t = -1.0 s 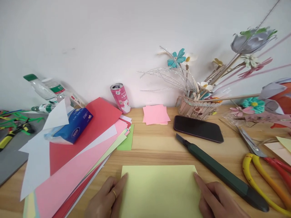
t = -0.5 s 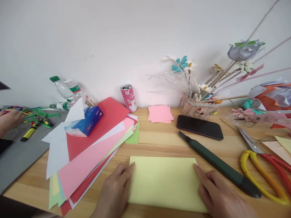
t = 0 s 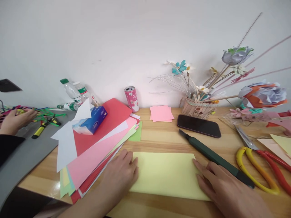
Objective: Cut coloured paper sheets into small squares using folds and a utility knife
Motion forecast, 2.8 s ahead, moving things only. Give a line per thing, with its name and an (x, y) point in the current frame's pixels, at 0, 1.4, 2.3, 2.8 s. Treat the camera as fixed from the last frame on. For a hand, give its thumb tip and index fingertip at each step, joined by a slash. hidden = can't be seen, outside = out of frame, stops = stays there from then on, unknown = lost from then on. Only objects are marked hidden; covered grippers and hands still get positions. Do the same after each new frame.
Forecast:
left hand: (133, 161)/(132, 167) (177, 211)/(184, 163) outside/(159, 205) outside/(131, 202)
right hand: (203, 174)/(194, 162) outside/(180, 187) outside/(199, 200) outside/(198, 200)

